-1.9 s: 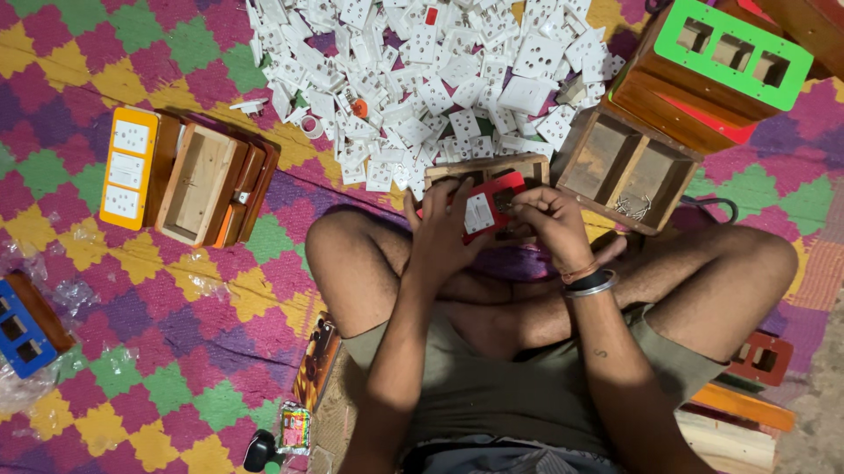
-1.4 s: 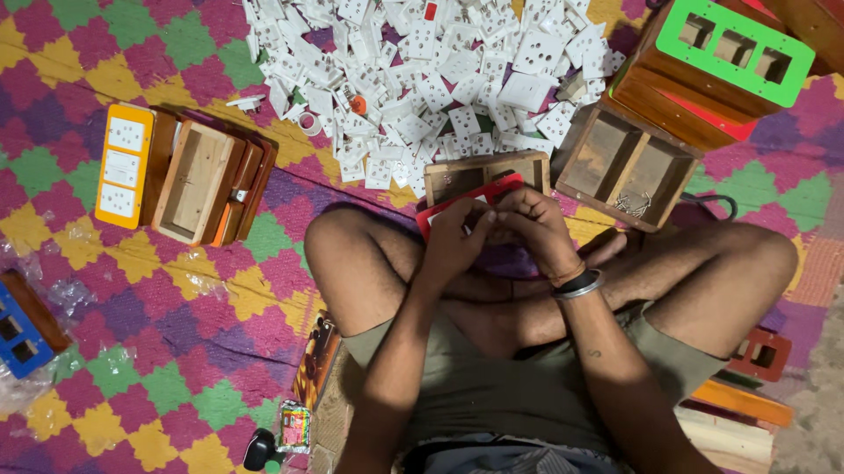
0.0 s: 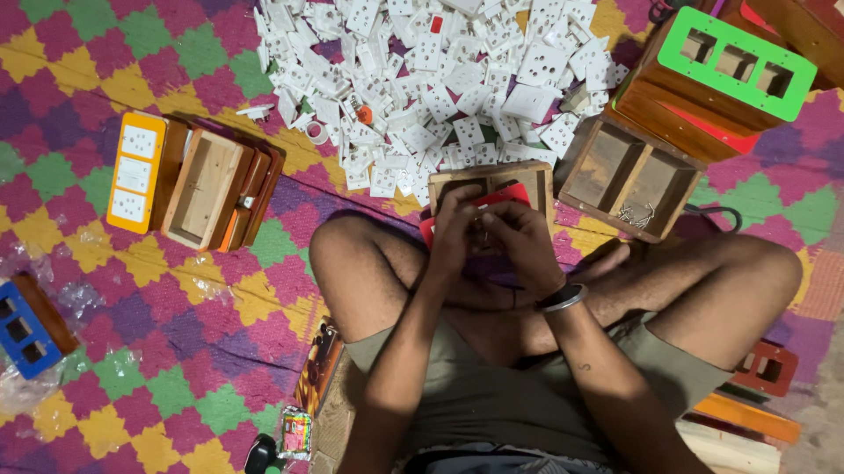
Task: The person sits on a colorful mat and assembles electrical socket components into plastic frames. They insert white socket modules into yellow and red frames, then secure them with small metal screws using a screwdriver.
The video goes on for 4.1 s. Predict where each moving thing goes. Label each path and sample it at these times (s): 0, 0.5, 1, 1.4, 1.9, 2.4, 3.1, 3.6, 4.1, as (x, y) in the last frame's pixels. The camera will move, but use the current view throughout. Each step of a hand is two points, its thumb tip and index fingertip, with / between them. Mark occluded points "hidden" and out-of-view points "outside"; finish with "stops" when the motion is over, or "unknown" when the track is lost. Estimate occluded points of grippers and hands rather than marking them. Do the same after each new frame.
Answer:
red faceplate with white socket modules: (476, 217) (477, 218) (477, 224) (477, 225) (478, 223) (480, 228) (486, 242) (490, 245) (492, 250)
left hand: (471, 207)/(478, 190) (464, 204)/(480, 198) (445, 187)/(462, 181) (464, 194)/(453, 168) (486, 249)/(465, 190) (498, 247)/(472, 198) (487, 267)/(483, 213) (492, 269)/(489, 211) (492, 276)/(490, 215)
right hand: (486, 221)/(477, 216) (482, 217)/(476, 216) (503, 206)/(497, 207) (521, 204)/(516, 202) (495, 215)/(493, 209) (489, 218)/(495, 203) (495, 235)/(498, 217) stops

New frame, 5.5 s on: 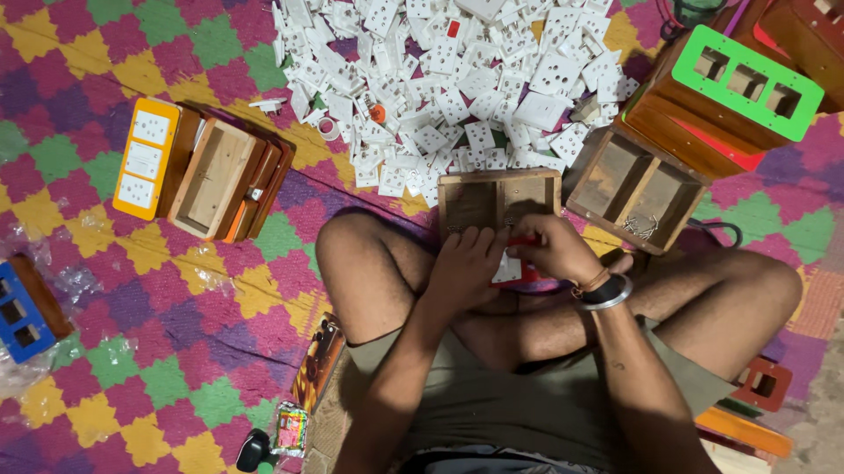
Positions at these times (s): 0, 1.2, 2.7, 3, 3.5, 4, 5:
red faceplate with white socket modules: (501, 263) (463, 204) (469, 207) (468, 207) (474, 210) (496, 228) (497, 236)
left hand: (491, 288)/(504, 230) (478, 225)/(436, 176) (482, 230)/(445, 177) (483, 229)/(444, 177) (485, 229)/(454, 178) (503, 254)/(483, 197) (504, 255)/(491, 211)
right hand: (510, 257)/(516, 241) (514, 231)/(510, 220) (522, 227)/(517, 220) (518, 220)/(522, 213) (523, 222)/(522, 211) (509, 230)/(506, 227) (499, 231)/(508, 226)

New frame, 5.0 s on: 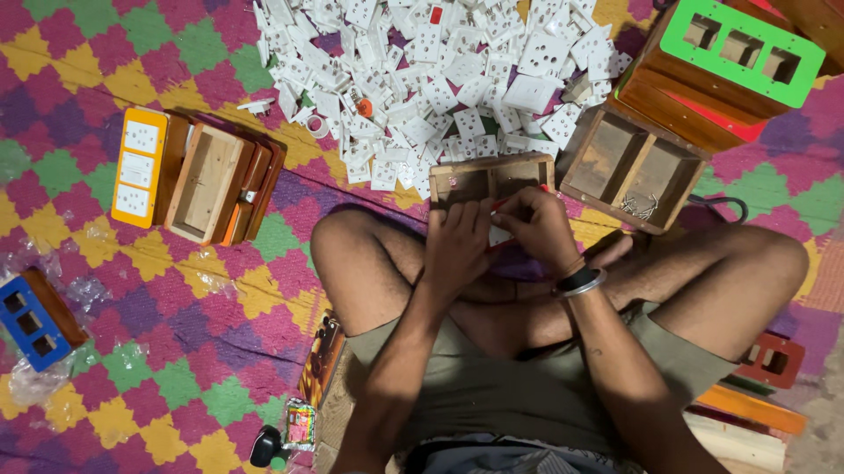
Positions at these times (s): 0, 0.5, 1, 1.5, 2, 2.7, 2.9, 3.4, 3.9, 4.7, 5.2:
red faceplate with white socket modules: (494, 224) (484, 210) (491, 216) (490, 220) (491, 219) (488, 223) (490, 224) (491, 219) (502, 211) (414, 172) (427, 170)
left hand: (502, 242)/(487, 199) (495, 232)/(465, 188) (474, 214)/(472, 206) (474, 219)/(475, 209) (474, 218)/(476, 210) (471, 221)/(478, 215) (473, 223)/(477, 215) (473, 221)/(478, 211) (523, 261)/(525, 208) (396, 196)/(402, 165) (402, 189)/(418, 172)
right hand: (497, 219)/(505, 213) (515, 197)/(523, 205) (525, 192)/(519, 202) (521, 194)/(517, 204) (521, 194)/(518, 204) (517, 196)/(517, 207) (519, 197)/(515, 205) (519, 194)/(521, 206) (538, 181)/(536, 195) (466, 233)/(460, 219) (457, 236)/(451, 229)

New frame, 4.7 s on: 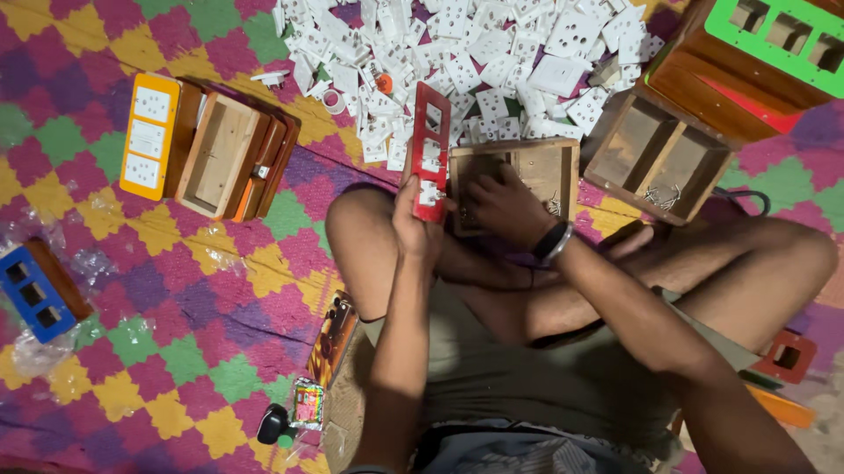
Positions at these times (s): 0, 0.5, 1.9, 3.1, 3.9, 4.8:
red faceplate with white socket modules: (430, 154) (443, 153) (480, 169) (467, 168) (453, 160) (451, 155)
left hand: (412, 178)/(418, 146) (417, 171)/(434, 155) (442, 188)/(469, 172) (427, 185)/(461, 167) (413, 183)/(441, 166) (419, 181)/(441, 163)
right hand: (479, 219)/(474, 204) (469, 222)/(464, 214) (507, 167)/(502, 169) (521, 162)/(501, 148) (487, 184)/(484, 187) (469, 204)/(476, 204)

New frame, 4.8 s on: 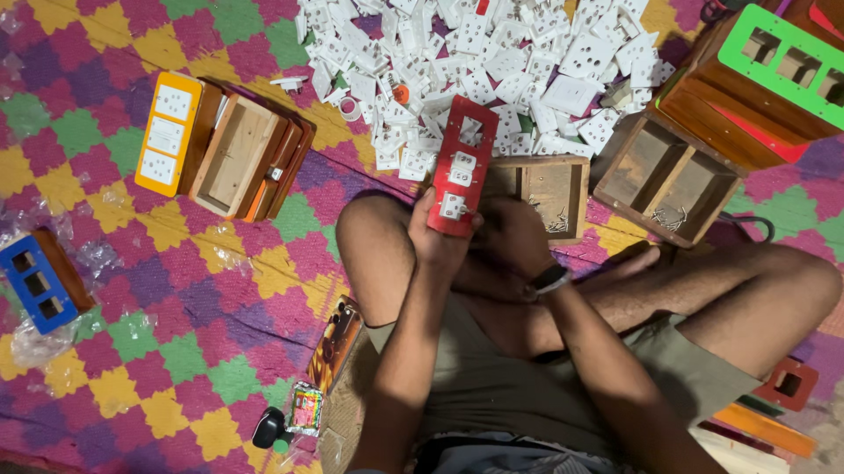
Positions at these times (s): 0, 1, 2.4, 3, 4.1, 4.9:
red faceplate with white socket modules: (462, 167) (478, 174) (463, 174) (468, 172) (450, 166) (508, 182)
left hand: (428, 191)/(451, 174) (443, 195)/(468, 180) (425, 192)/(454, 173) (428, 187)/(457, 169) (415, 183)/(437, 166) (485, 204)/(501, 165)
right hand: (476, 216)/(483, 217) (498, 188)/(492, 188) (516, 186)/(492, 171) (522, 188)/(496, 176) (464, 220)/(482, 219) (522, 177)/(519, 169)

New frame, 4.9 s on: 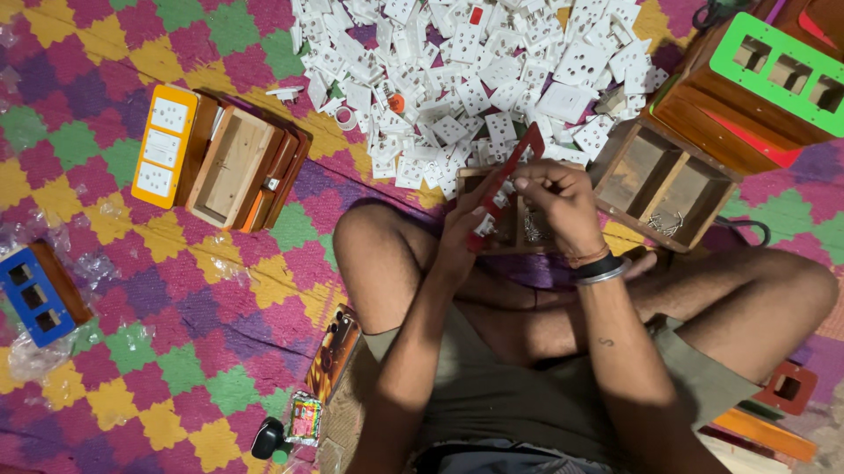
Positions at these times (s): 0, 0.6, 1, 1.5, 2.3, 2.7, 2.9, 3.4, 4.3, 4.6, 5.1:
red faceplate with white socket modules: (504, 188) (505, 191) (504, 190) (516, 200) (515, 198) (450, 172) (456, 171) (463, 173) (489, 180) (497, 186) (497, 186)
left hand: (481, 211)/(497, 172) (484, 213)/(497, 176) (481, 213)/(497, 176) (493, 218)/(508, 180) (491, 219)/(507, 185) (421, 192)/(437, 173) (426, 190)/(444, 174) (433, 191)/(450, 176) (462, 197)/(473, 178) (475, 205)/(483, 191) (475, 205)/(483, 192)
right hand: (518, 183)/(515, 175) (519, 184)/(516, 181) (515, 187)/(519, 183) (532, 177)/(545, 179) (528, 178)/(550, 177) (489, 231)/(501, 230) (472, 235)/(489, 238) (467, 233)/(475, 224) (516, 195)/(513, 187) (503, 196)/(502, 187) (499, 195)/(502, 185)

